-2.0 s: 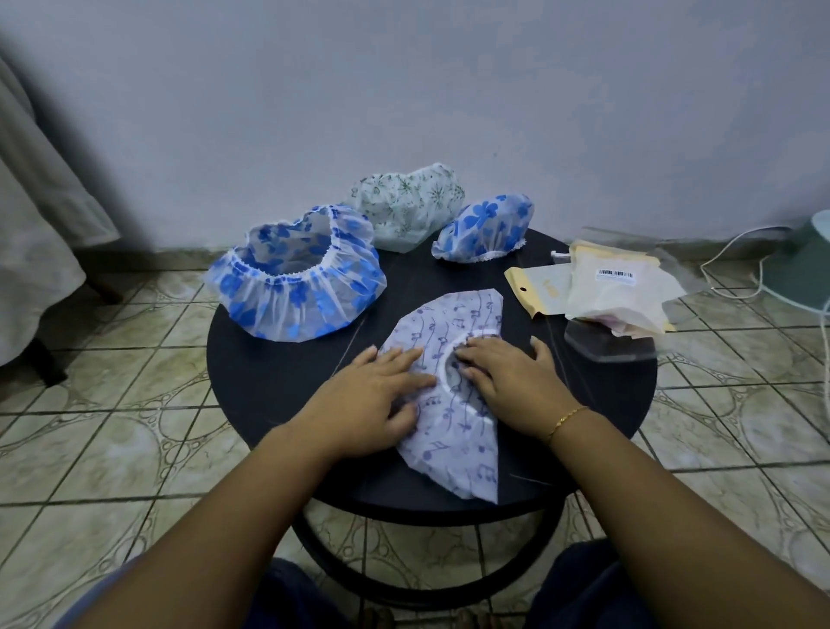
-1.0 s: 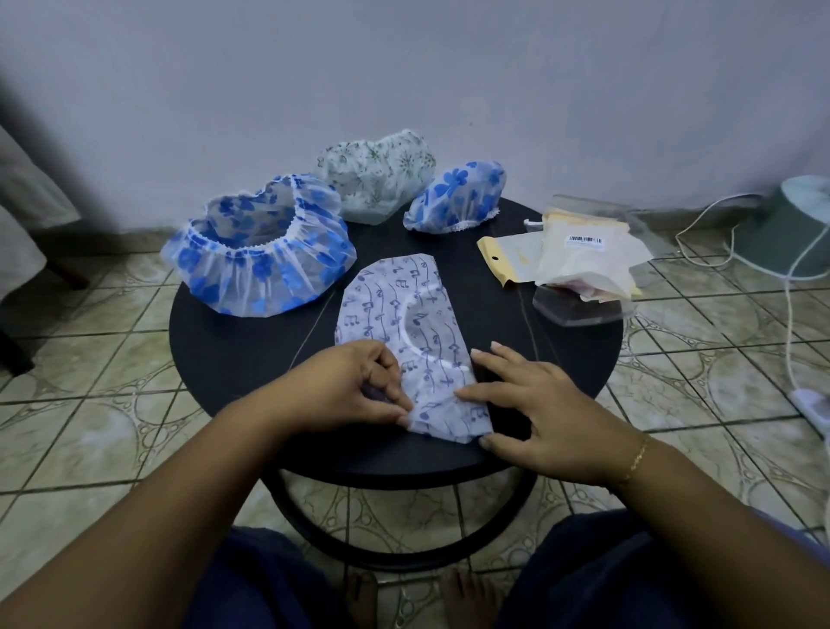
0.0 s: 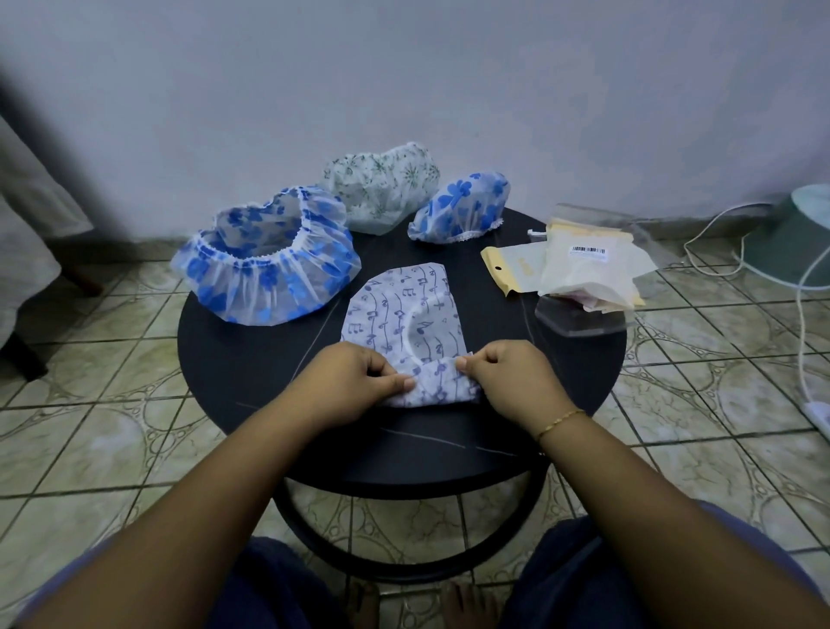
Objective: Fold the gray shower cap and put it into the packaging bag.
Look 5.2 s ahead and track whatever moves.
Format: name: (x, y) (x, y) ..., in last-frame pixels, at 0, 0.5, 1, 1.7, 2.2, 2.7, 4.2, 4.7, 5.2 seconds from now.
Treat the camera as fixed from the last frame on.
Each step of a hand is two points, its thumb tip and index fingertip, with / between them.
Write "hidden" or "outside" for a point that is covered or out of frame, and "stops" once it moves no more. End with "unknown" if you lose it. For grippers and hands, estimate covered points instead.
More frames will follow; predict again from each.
gray music-note shower cap: (409, 337) (405, 336) (406, 327) (409, 323) (405, 326) (405, 326) (403, 319) (406, 330) (406, 330)
left hand: (417, 381)/(396, 394) (420, 406)/(422, 383) (417, 373)/(405, 390) (393, 328)/(376, 362) (386, 328)/(364, 362) (376, 340)/(371, 343) (386, 354)/(380, 362) (376, 336)/(361, 341) (371, 328)/(356, 347)
right hand: (455, 356)/(470, 378) (454, 358)/(453, 361) (456, 368)/(457, 382) (467, 338)/(465, 354) (460, 342)/(465, 364) (450, 347)/(438, 330) (449, 357)/(430, 346) (449, 332)/(446, 328) (446, 333)/(454, 331)

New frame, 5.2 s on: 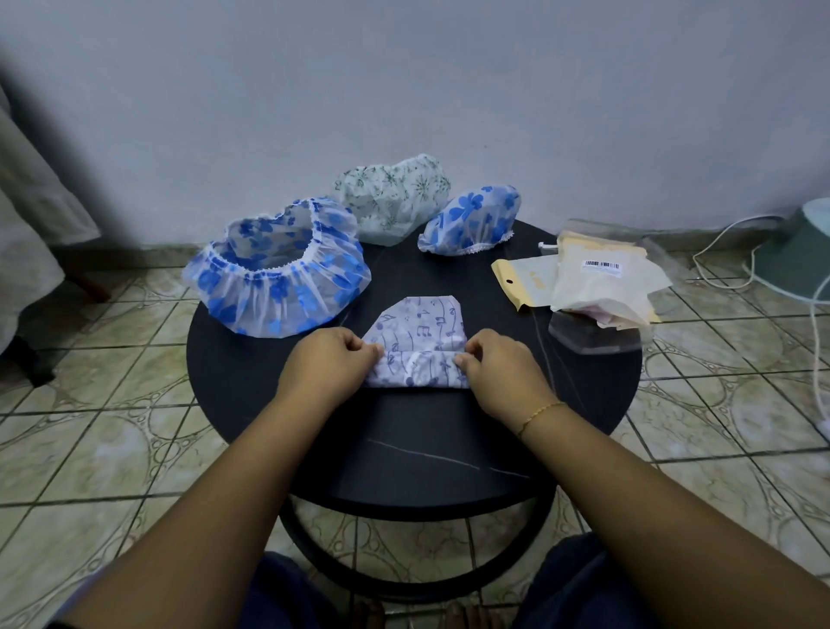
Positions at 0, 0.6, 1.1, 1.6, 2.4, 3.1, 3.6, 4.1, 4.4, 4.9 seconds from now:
gray music-note shower cap: (418, 345) (422, 342) (420, 338) (424, 365) (429, 353) (407, 354) stops
left hand: (382, 342)/(367, 362) (415, 386)/(406, 353) (407, 353)/(392, 369) (409, 351)/(394, 353) (419, 348)/(410, 344) (402, 323)/(401, 323) (388, 385)/(399, 325) (397, 384)/(391, 334) (394, 370)/(402, 328) (393, 359)/(389, 335)
right hand: (458, 349)/(466, 346) (455, 377)/(437, 343) (450, 341)/(444, 349) (444, 351)/(460, 363) (446, 350)/(457, 379) (434, 367)/(412, 316) (430, 373)/(417, 330) (429, 370)/(436, 337) (425, 359)/(416, 322) (438, 367)/(430, 334)

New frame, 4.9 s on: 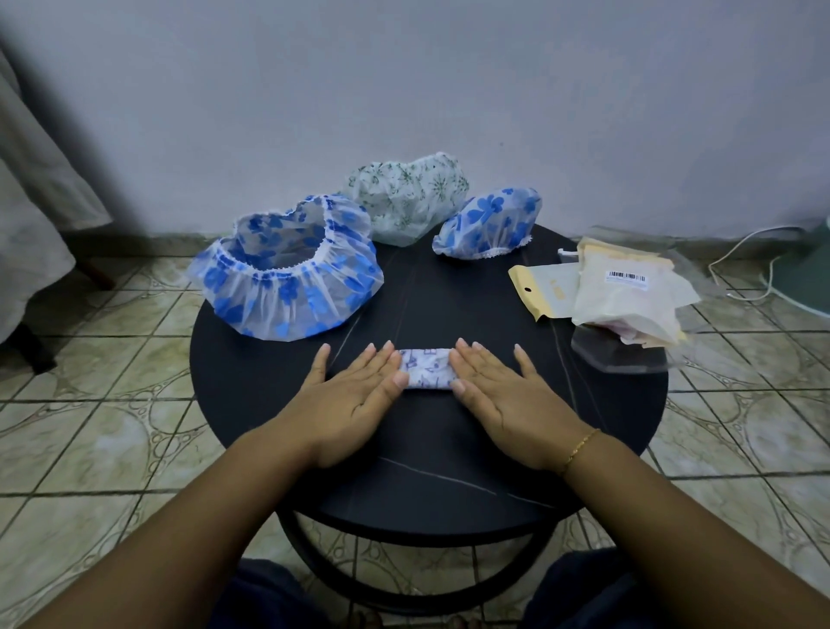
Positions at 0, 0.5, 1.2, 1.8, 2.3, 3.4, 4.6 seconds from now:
gray music-note shower cap: (425, 368) (435, 366) (438, 368) (483, 321) (556, 302) (550, 317) (561, 302)
white and yellow packaging bag: (546, 289) (546, 289) (546, 289) (546, 289) (524, 276) (462, 315) (446, 343)
left hand: (409, 373)/(403, 343) (411, 402)/(436, 341) (418, 349)/(399, 316) (494, 325)/(489, 314) (550, 327)/(549, 309) (473, 352)/(463, 310) (493, 375)/(436, 335)
right hand: (454, 381)/(446, 344) (461, 384)/(441, 339) (459, 378)/(462, 365) (493, 345)/(492, 335) (550, 313)/(545, 301) (551, 317)/(572, 314) (556, 308)/(600, 298)

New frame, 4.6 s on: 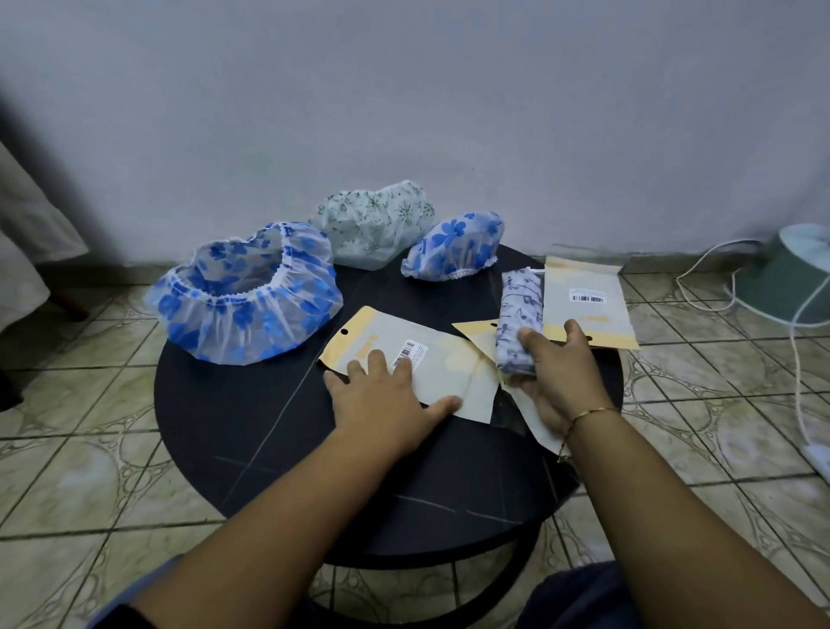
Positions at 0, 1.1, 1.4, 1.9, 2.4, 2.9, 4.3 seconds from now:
gray music-note shower cap: (520, 320) (524, 309) (545, 304) (546, 299) (470, 370) (493, 410) (451, 415)
white and yellow packaging bag: (412, 363) (398, 359) (397, 356) (381, 350) (387, 348) (374, 343) (376, 340)
white and yellow packaging bag: (499, 357) (504, 351) (517, 350) (518, 358) (531, 372) stops
left hand: (456, 394)/(403, 356) (490, 403)/(490, 361) (478, 409)/(486, 369) (434, 412)/(449, 405) (410, 429)/(421, 419) (397, 421)/(399, 405) (399, 382)/(404, 393)
right hand: (514, 326)/(557, 315) (490, 387)/(506, 331) (517, 371)/(517, 328) (496, 349)/(523, 326) (468, 384)/(464, 364) (531, 404)/(496, 406) (495, 436)/(457, 407)

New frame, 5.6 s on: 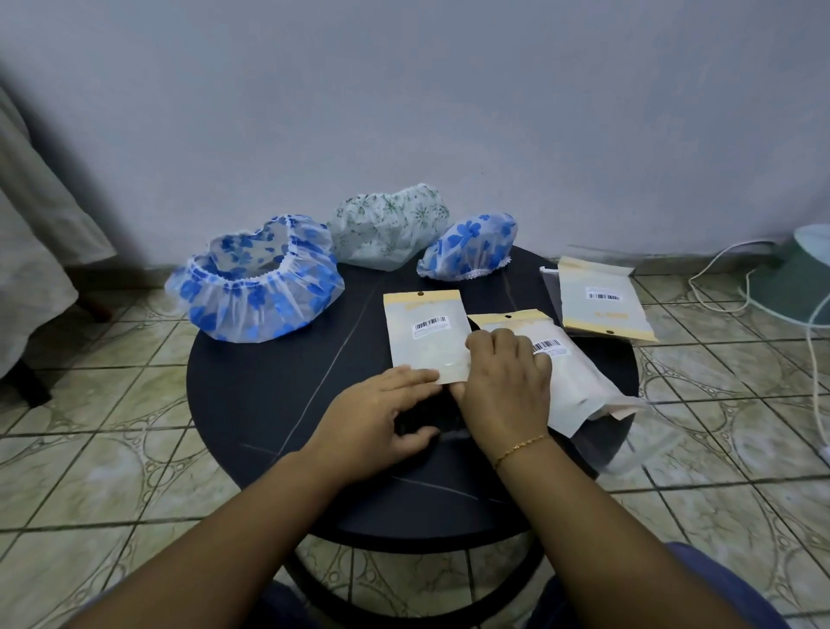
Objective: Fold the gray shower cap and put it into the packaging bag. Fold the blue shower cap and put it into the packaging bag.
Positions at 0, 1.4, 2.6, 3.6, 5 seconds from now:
large blue floral shower cap: (257, 283) (257, 283) (257, 283) (257, 283) (330, 363)
white and yellow packaging bag: (428, 337) (445, 342) (490, 322) (520, 306) (520, 306)
white and yellow packaging bag: (560, 368) (530, 337) (565, 334) (587, 317) (587, 317)
left hand: (435, 432)/(443, 393) (446, 361)/(419, 342) (495, 339)/(481, 345) (387, 324)/(376, 289) (229, 283)/(243, 310)
right hand: (461, 397)/(476, 365) (557, 347)/(557, 321) (506, 348)/(516, 330) (394, 331)/(400, 298) (425, 336)/(444, 346)

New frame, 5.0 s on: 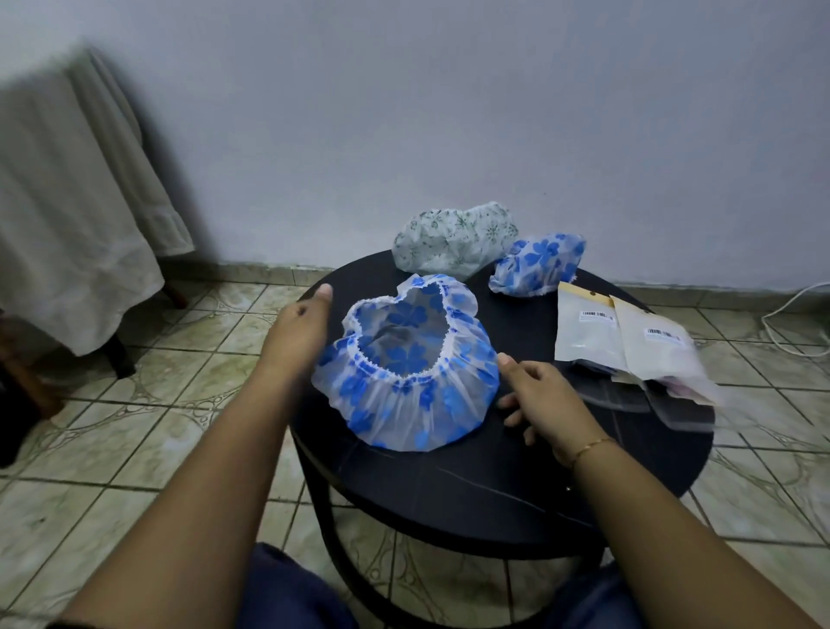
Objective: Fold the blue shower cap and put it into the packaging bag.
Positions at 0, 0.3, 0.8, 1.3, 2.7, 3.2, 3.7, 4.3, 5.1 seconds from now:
large blue floral shower cap: (409, 366) (413, 364) (419, 370) (409, 364) (424, 348) (425, 344) (414, 363) (422, 361) (416, 349)
left hand: (328, 284)/(334, 309) (359, 323)/(351, 368) (329, 337)/(330, 364) (294, 322)/(288, 345) (344, 286)/(344, 312) (341, 328)/(336, 343) (323, 318)/(310, 346) (354, 331)/(370, 327) (416, 380)/(356, 348)
right hand: (498, 350)/(512, 361) (478, 373)/(504, 359) (519, 361)/(520, 352) (508, 352)/(512, 337) (499, 324)/(519, 333) (506, 358)/(535, 337) (490, 335)/(511, 347) (486, 303)/(505, 325) (468, 338)/(470, 344)

